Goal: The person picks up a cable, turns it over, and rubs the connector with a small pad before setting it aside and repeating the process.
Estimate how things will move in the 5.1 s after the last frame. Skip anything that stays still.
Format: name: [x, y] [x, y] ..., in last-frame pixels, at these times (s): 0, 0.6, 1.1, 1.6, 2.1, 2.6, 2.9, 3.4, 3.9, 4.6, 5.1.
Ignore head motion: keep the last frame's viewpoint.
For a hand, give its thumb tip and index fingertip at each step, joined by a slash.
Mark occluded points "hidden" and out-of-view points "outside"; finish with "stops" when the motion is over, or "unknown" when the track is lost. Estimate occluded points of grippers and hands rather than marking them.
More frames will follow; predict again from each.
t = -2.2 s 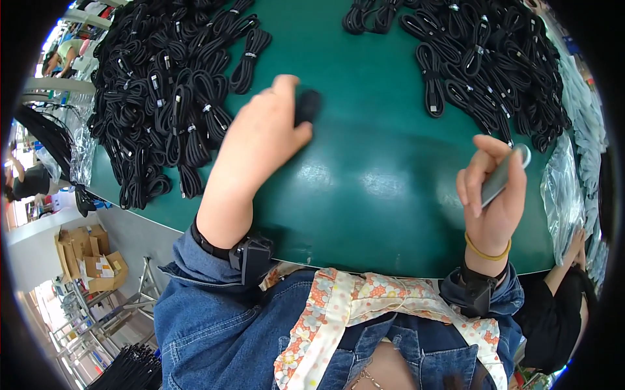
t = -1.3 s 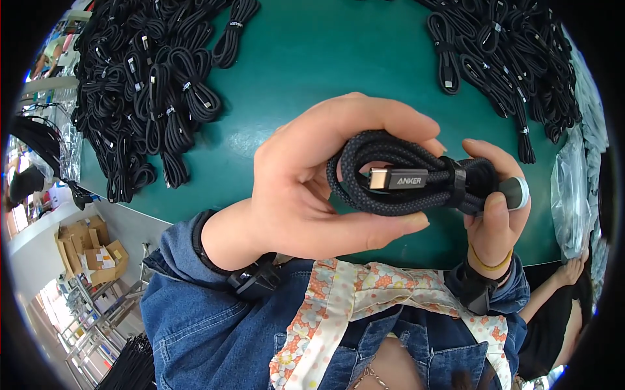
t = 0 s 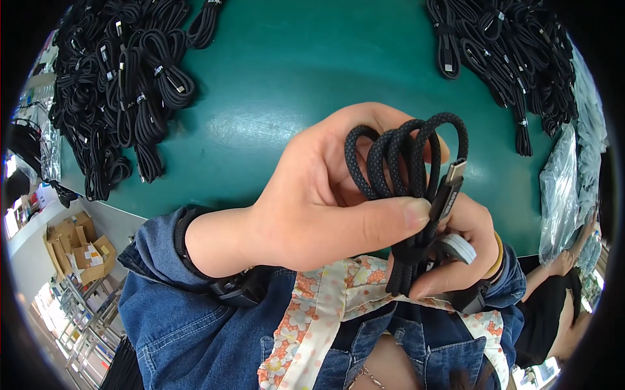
small gray buffing pad: [456, 249] [498, 200] [507, 194] [500, 170] [500, 166] [490, 163] [469, 161] [429, 161] [428, 162] [472, 151] [453, 195]
coiled black braided cable: [410, 200] [407, 226] [406, 237] [407, 232] [409, 230] [389, 219] [372, 197] [364, 191] [365, 193] [366, 176] [394, 214]
left hand: [430, 219]/[419, 148] [426, 209]/[430, 177] [429, 207]/[437, 193] [435, 198]/[442, 185] [430, 209]/[439, 178] [422, 164]/[425, 172] [406, 136]/[413, 156] [402, 139]/[401, 158] [403, 146]/[400, 161] [405, 141]/[395, 152] [421, 186]/[433, 141]
right hand: [410, 300]/[413, 237] [433, 242]/[450, 188] [488, 173]/[448, 195] [478, 149]/[443, 182] [479, 149]/[446, 187] [520, 147]/[466, 131] [485, 169]/[464, 133] [436, 173]/[434, 140] [432, 174]/[430, 142] [475, 155]/[466, 125] [422, 222]/[436, 178]

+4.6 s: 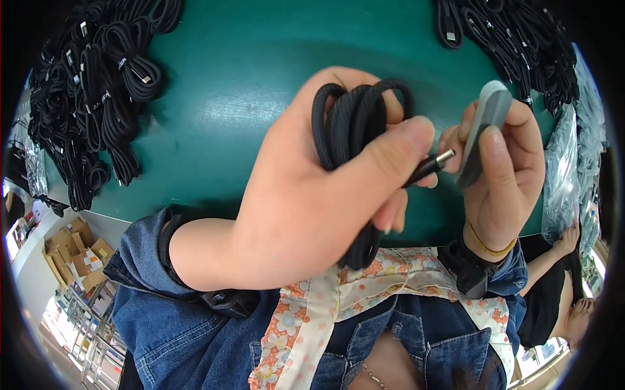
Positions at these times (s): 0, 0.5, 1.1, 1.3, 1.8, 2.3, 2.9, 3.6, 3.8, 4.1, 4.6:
small gray buffing pad: [483, 132] [465, 185] [466, 199] [467, 204] [468, 215] [553, 156] [534, 149] [533, 132] [535, 165] [540, 164] [543, 170]
coiled black braided cable: [359, 166] [399, 219] [453, 256] [458, 241] [405, 120] [460, 185] [426, 162] hidden hidden hidden hidden
coiled black braided cable: [168, 12] [168, 12] [168, 12] [168, 12] [168, 12] [168, 12] [168, 12] outside [430, 87] [458, 154] [463, 137]
left hand: [407, 121]/[395, 135] [430, 178]/[456, 126] [446, 176]/[504, 153] [442, 151]/[469, 97] [375, 47]/[395, 22] [444, 246]/[425, 126] [430, 215]/[400, 85] outside [339, 78]/[383, 53] [433, 140]/[439, 115] [452, 216]/[438, 52]
right hand: [487, 136]/[475, 101] [428, 217]/[445, 165] [424, 208]/[436, 170] [424, 197]/[431, 157] [402, 235]/[448, 142] [563, 171]/[510, 125] [516, 142]/[480, 135] [537, 111]/[518, 75] [521, 138]/[504, 83] [520, 145]/[497, 94] [540, 157]/[510, 103]

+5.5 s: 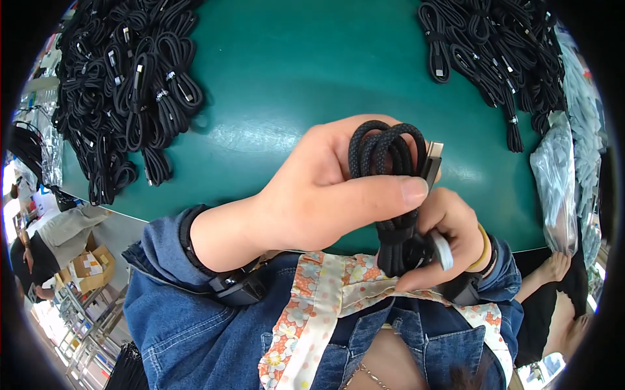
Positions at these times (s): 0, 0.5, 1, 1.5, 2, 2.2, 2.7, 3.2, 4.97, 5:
small gray buffing pad: [441, 251] [441, 250] [409, 215] [484, 186] [507, 198] [522, 168] [503, 147] [514, 198] [516, 227] [515, 229]
coiled black braided cable: [393, 198] [404, 196] [380, 154] [408, 156] [406, 168] [554, 70] hidden hidden hidden hidden
coiled black braided cable: [177, 76] [177, 76] [177, 76] [177, 76] [177, 76] [177, 76] [201, 44] [423, 130] [423, 159] [421, 163]
left hand: [422, 192]/[415, 175] [430, 201]/[425, 181] [414, 161]/[388, 153] [396, 129]/[408, 127] [390, 158]/[397, 113] [332, 27]/outside [210, 41]/[195, 12] [354, 87]/[346, 59] [388, 223]/[403, 88] [380, 222]/[397, 95]
right hand: [402, 281]/[429, 231] [397, 283]/[414, 236] [376, 253]/[374, 177] [512, 197]/[434, 179] [513, 219]/[439, 170] [571, 144]/[531, 93] [512, 121]/[482, 91] [487, 208]/[496, 120] [481, 187]/[538, 188] [479, 186]/[537, 188]

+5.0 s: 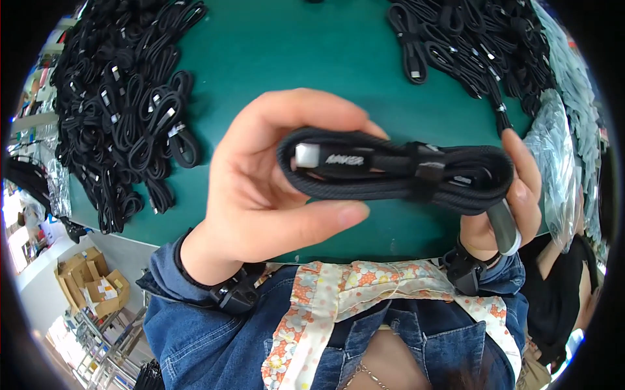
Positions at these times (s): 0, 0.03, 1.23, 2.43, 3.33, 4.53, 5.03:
small gray buffing pad: [503, 226] [502, 228] [529, 127] [468, 190] [471, 232] [481, 161] [445, 167]
coiled black braided cable: [395, 171] [393, 175] [518, 1] hidden hidden hidden hidden
coiled black braided cable: [154, 135] [154, 135] [148, 119] [344, 147] [367, 160] [386, 172] [363, 214]
left hand: [359, 238]/[351, 114] [352, 238]/[343, 124] [183, 118]/[163, 90] [364, 175]/[349, 120] [375, 188]/[364, 109] [382, 180]/[371, 142] [186, 89]/[144, 82]
right hand: [465, 188]/[522, 183] [463, 187]/[520, 184] [529, 97]/[517, 68] [437, 197]/[419, 149] [412, 208]/[471, 169] [486, 156]/[447, 184] [435, 172]/[410, 155]

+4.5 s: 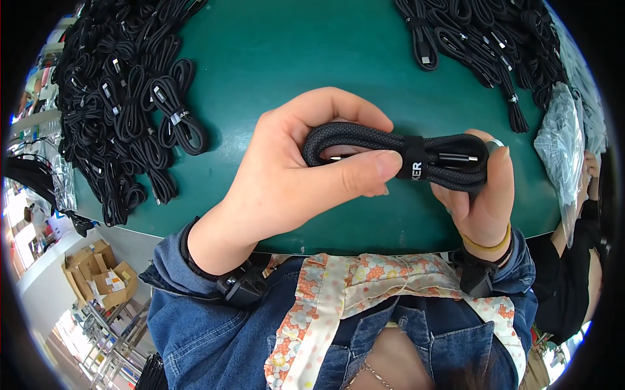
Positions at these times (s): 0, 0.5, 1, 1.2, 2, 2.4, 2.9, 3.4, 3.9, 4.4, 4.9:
small gray buffing pad: [493, 151] [456, 156] [485, 143] [485, 185] [492, 167] [500, 184] [497, 158] [491, 149] [500, 177] [521, 142] [481, 163]
coiled black braided cable: [395, 157] [380, 194] hidden hidden hidden hidden hidden hidden hidden hidden hidden
coiled black braided cable: [179, 115] [179, 115] [259, 76] [389, 149] [396, 137] [398, 137] [408, 167] [402, 159] [388, 165] [512, 42] hidden
coiled black braided cable: [177, 96] [177, 96] [177, 96] [177, 96] [177, 96] [177, 96] [177, 96] [177, 96] [177, 96] [189, 81] [375, 108]
left hand: [390, 167]/[379, 127] [186, 78]/[144, 73] [266, 77]/[243, 44] [374, 153]/[365, 103] [398, 192]/[364, 75] [391, 170]/[357, 89] [360, 107]/[359, 152] [357, 100]/[359, 149] [348, 126]/[332, 138] [203, 86]/[178, 66] [348, 155]/[325, 47]
right hand: [499, 145]/[458, 174] [446, 160]/[419, 143] [472, 152]/[453, 94] [440, 215]/[444, 126] [483, 168]/[449, 111] [464, 196]/[480, 110] [513, 175]/[452, 167] [509, 156]/[458, 164] [467, 180]/[454, 151] [504, 131]/[492, 103] [450, 177]/[455, 106]

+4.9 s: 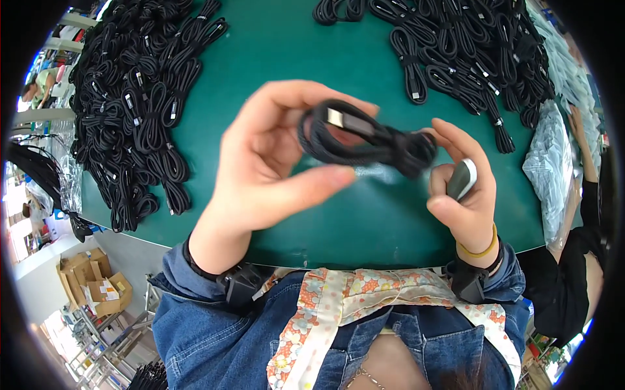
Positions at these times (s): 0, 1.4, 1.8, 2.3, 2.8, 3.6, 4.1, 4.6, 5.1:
small gray buffing pad: [461, 180] [451, 180] [449, 187] [439, 192] [422, 201] [448, 194] [466, 174] [476, 181] [481, 168]
coiled black braided cable: [369, 138] [378, 207] [380, 195] [376, 201] [373, 201] [373, 200] [377, 165] [386, 157] [394, 161]
left hand: [348, 175]/[332, 89] [387, 180]/[409, 156] [392, 170]/[405, 150] [396, 175]/[407, 158] [392, 172]/[403, 153] [388, 159]/[415, 161] [362, 140]/[372, 114] [348, 153]/[365, 115] [361, 160]/[370, 128]
right hand: [434, 193]/[438, 133] [437, 208]/[450, 134] [438, 209]/[458, 141] [429, 209]/[438, 156] [423, 211]/[429, 158] [445, 214]/[452, 148] [459, 189]/[467, 139] [465, 189]/[440, 170] [493, 160]/[444, 173]

